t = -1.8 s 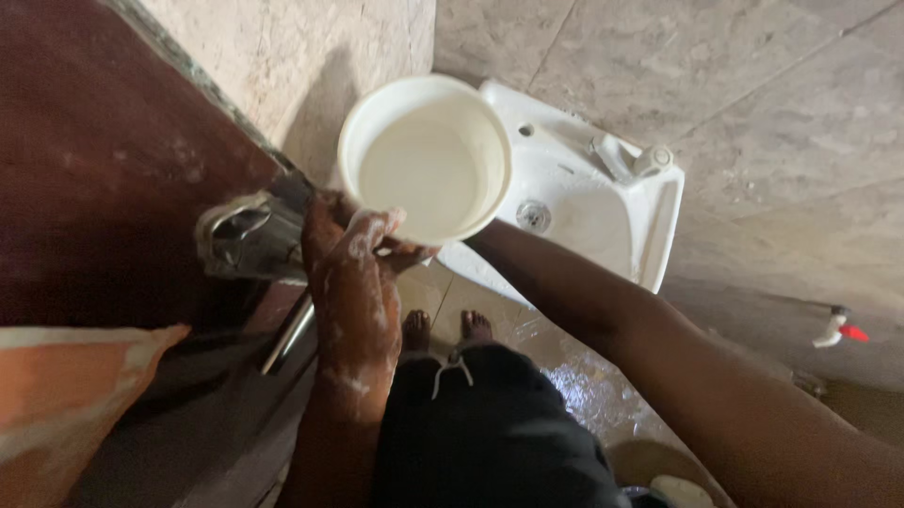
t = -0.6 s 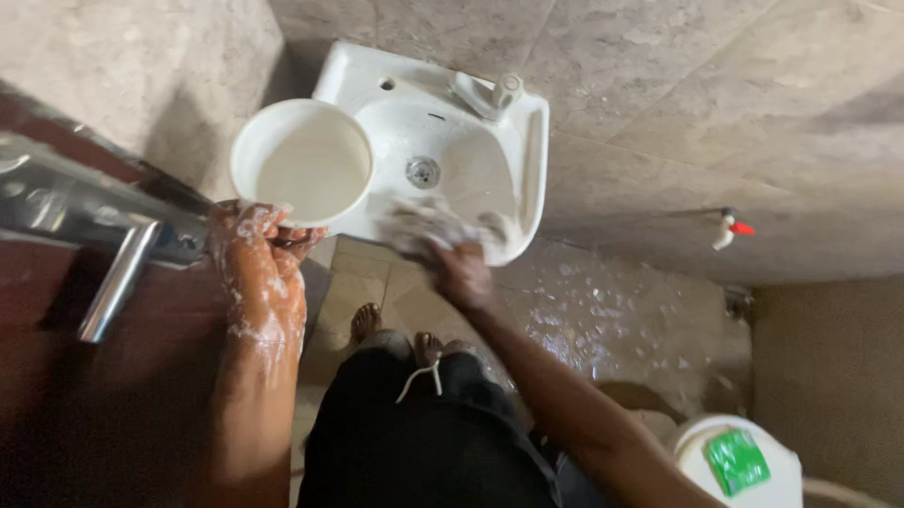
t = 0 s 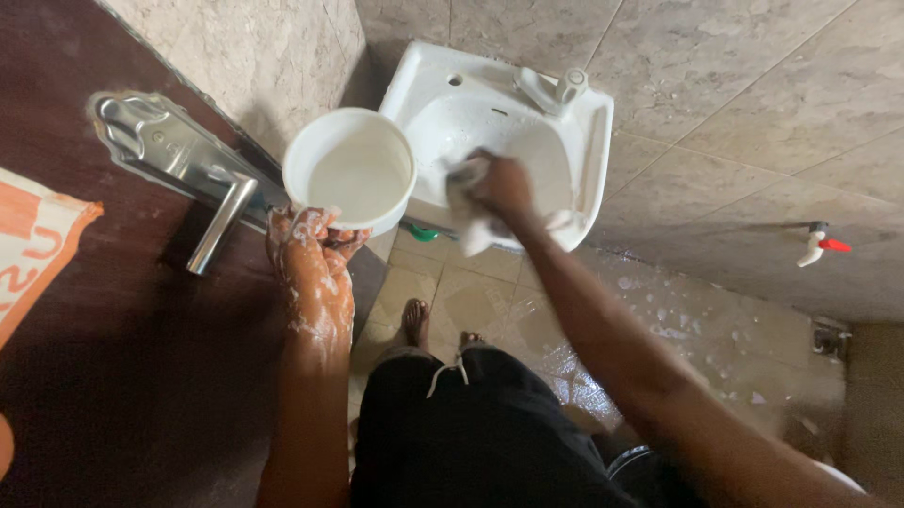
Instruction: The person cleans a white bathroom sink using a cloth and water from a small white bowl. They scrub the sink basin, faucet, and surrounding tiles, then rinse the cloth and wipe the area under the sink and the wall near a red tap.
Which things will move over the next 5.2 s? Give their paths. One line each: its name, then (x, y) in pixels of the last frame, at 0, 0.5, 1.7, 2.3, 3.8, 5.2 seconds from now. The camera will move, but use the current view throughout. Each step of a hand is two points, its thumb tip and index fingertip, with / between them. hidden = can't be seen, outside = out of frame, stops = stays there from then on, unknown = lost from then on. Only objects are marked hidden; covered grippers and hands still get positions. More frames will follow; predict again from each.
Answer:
small white plastic bowl: (349, 171) (363, 143) (431, 72) (438, 48) stops
soapy white cloth: (470, 202) (521, 225) (596, 183) (591, 142) (573, 190) (607, 58)
left hand: (324, 215)/(313, 220) (339, 188)/(327, 192) (417, 94)/(399, 99) (426, 125)/(436, 137) (594, 135)/(583, 135) outside
right hand: (475, 193)/(471, 166) (493, 243)/(495, 217) (626, 158)/(620, 155) (568, 156)/(577, 148) (585, 171)/(599, 151) (655, 61)/(644, 67)

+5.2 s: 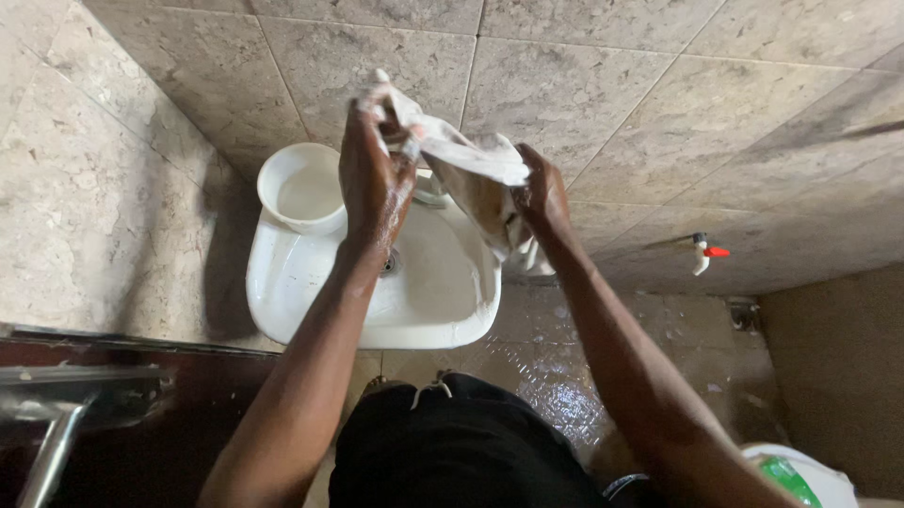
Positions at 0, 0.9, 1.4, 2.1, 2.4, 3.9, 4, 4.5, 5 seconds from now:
soapy white cloth: (466, 172) (460, 145) (451, 173) (469, 184) (478, 206) (476, 209) (475, 203) (465, 208) (478, 217)
white swivel faucet: (429, 192) (429, 192) (429, 192) (442, 181) (440, 203) (438, 197) (440, 201) (432, 203) (445, 202)
left hand: (416, 122)/(386, 79) (431, 137)/(445, 122) (416, 177)/(407, 175) (414, 179)/(415, 160) (413, 194)/(401, 191) (410, 213)/(412, 209) (412, 226)/(417, 232) (408, 224)/(411, 211) (420, 199)/(425, 193)
right hand: (512, 156)/(508, 155) (493, 170)/(493, 153) (474, 174)/(463, 155) (474, 204)/(466, 175) (493, 242)/(475, 213) (477, 247)/(480, 206) (470, 230)/(471, 188) (466, 237)/(470, 217) (484, 248)/(482, 230)

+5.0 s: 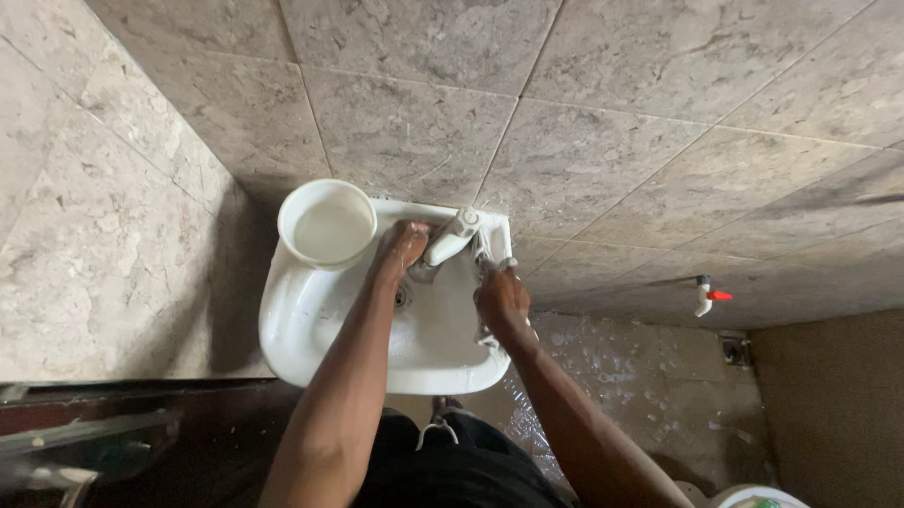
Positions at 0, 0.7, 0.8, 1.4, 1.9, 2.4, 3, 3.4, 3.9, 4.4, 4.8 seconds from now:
soapy white cloth: (483, 254) (480, 283) (498, 295) (501, 236) (493, 259) (482, 258) (466, 264) (469, 264) (477, 248) (375, 353) (407, 356)
left hand: (427, 233)/(432, 227) (448, 279)/(442, 273) (496, 307)/(488, 259) (495, 247)/(504, 249) (472, 258)/(496, 263) (440, 240)/(435, 223) (439, 242)/(433, 235) (428, 237)/(438, 245) (437, 229)/(433, 237) (364, 292)/(357, 285) (388, 300)/(381, 308)
right hand: (487, 285)/(485, 267) (496, 314)/(489, 294) (547, 279)/(531, 271) (521, 239)/(543, 229) (517, 262)/(518, 254) (466, 269)/(476, 233) (459, 267)/(459, 242) (450, 299)/(463, 249) (457, 294)/(466, 238) (363, 367)/(355, 353) (380, 342)/(380, 332)

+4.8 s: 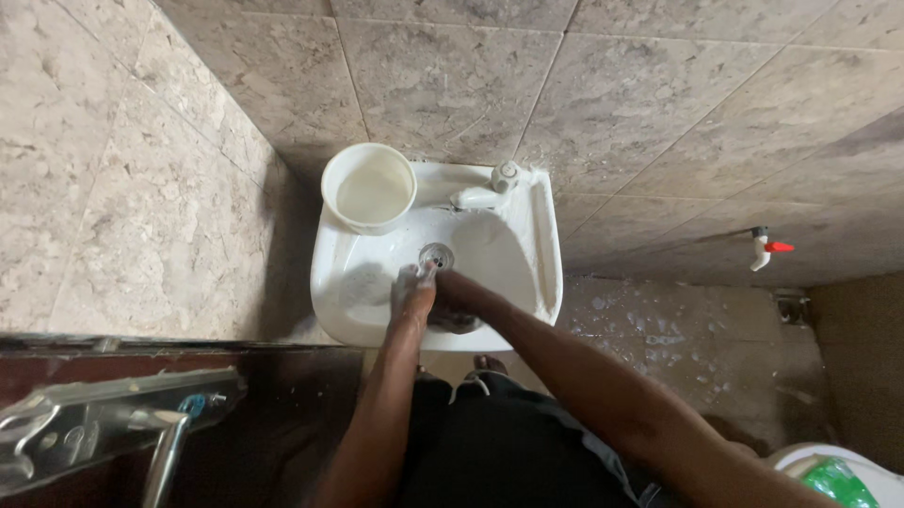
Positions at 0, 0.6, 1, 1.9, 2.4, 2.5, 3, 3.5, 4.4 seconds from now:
soapy white cloth: (455, 319) (485, 262) (535, 241) (563, 254) (547, 256) (551, 275) (529, 189) (517, 199) (471, 236)
white swivel faucet: (487, 190) (487, 190) (487, 190) (512, 179) (508, 194) (510, 192) (507, 201) (514, 182) (507, 179)
left hand: (433, 266)/(426, 274) (458, 218)/(472, 226) (558, 225)/(542, 234) (508, 208)/(497, 178) (523, 244)/(501, 207) (525, 242)/(498, 200) (510, 244)/(507, 229) (510, 251)/(510, 234) (456, 221)/(463, 212)
right hand: (427, 307)/(427, 297) (544, 252)/(533, 252) (571, 221)/(575, 220) (545, 255)/(570, 229) (546, 245)/(543, 245) (543, 279)/(574, 258) (550, 199)/(564, 172) (504, 206)/(533, 182) (505, 218)/(485, 208)

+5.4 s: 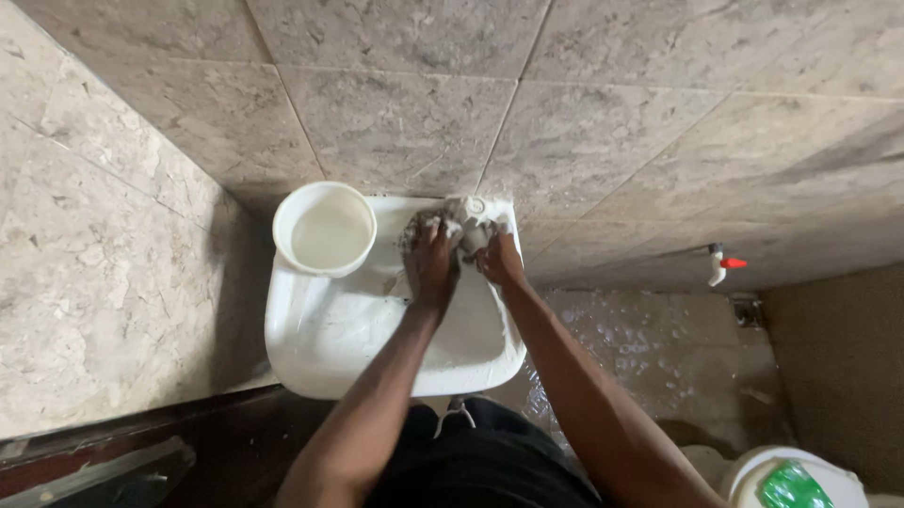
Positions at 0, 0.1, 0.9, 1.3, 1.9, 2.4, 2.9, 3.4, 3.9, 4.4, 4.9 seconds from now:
small white plastic bowl: (325, 229) (325, 229) (325, 229) (325, 229) (325, 229) (325, 229) (381, 252) (433, 247) (542, 272) (596, 274) (479, 237)
soapy white cloth: (428, 233) (413, 232) (440, 208) (442, 246) (413, 216) (413, 305) (258, 270) (345, 205) (364, 208) (317, 210) (356, 214)
white swivel faucet: (475, 226) (474, 219) (477, 221) (475, 219) (477, 210) (460, 208) stops
left hand: (446, 248)/(444, 212) (422, 248)/(434, 216) (458, 216)/(441, 192) (440, 230)/(433, 235) (439, 229)/(431, 208) (401, 295)/(382, 277) (271, 268)/(230, 257) (374, 201)/(350, 182) (404, 211)/(372, 188) (336, 225)/(337, 195) (362, 219)/(367, 199)
right hand: (478, 244)/(491, 214) (481, 246)/(498, 212) (477, 244)/(495, 209) (481, 247)/(497, 206) (482, 243)/(495, 201) (414, 225)/(428, 202) (422, 252)/(431, 251) (470, 259)/(481, 267) (591, 292)/(589, 299) (637, 299)/(643, 308) (518, 246)/(524, 253)

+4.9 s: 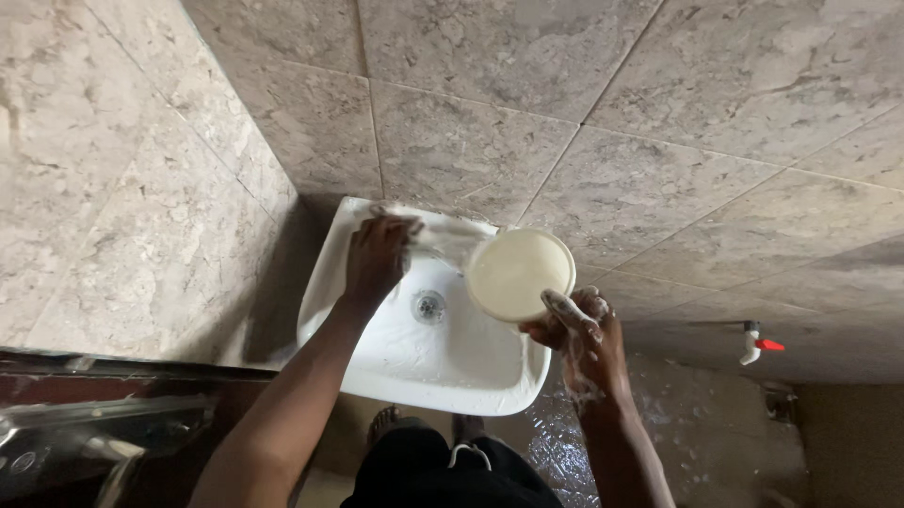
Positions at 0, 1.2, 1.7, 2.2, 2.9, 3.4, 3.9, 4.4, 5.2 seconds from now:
small white plastic bowl: (520, 275) (397, 217) (367, 223) (373, 231) stops
soapy white cloth: (403, 233) (338, 308) (330, 319) (313, 324) (386, 402) (482, 361) (403, 324) (523, 316) (554, 297)
left hand: (407, 239)/(415, 222) (340, 299)/(304, 267) (296, 266)/(283, 272) (313, 308)/(274, 289) (396, 404)/(377, 395) (409, 428)/(401, 406) (345, 381)/(350, 366) (391, 353)/(392, 345) (435, 346)/(439, 335)
right hand: (554, 291)/(557, 300) (441, 228)/(426, 237) (399, 235)/(396, 246) (428, 275)/(431, 270) (393, 412)/(393, 373) (458, 363)/(471, 329) (382, 341)/(394, 309) (538, 310)/(551, 298) (550, 283)/(538, 279)

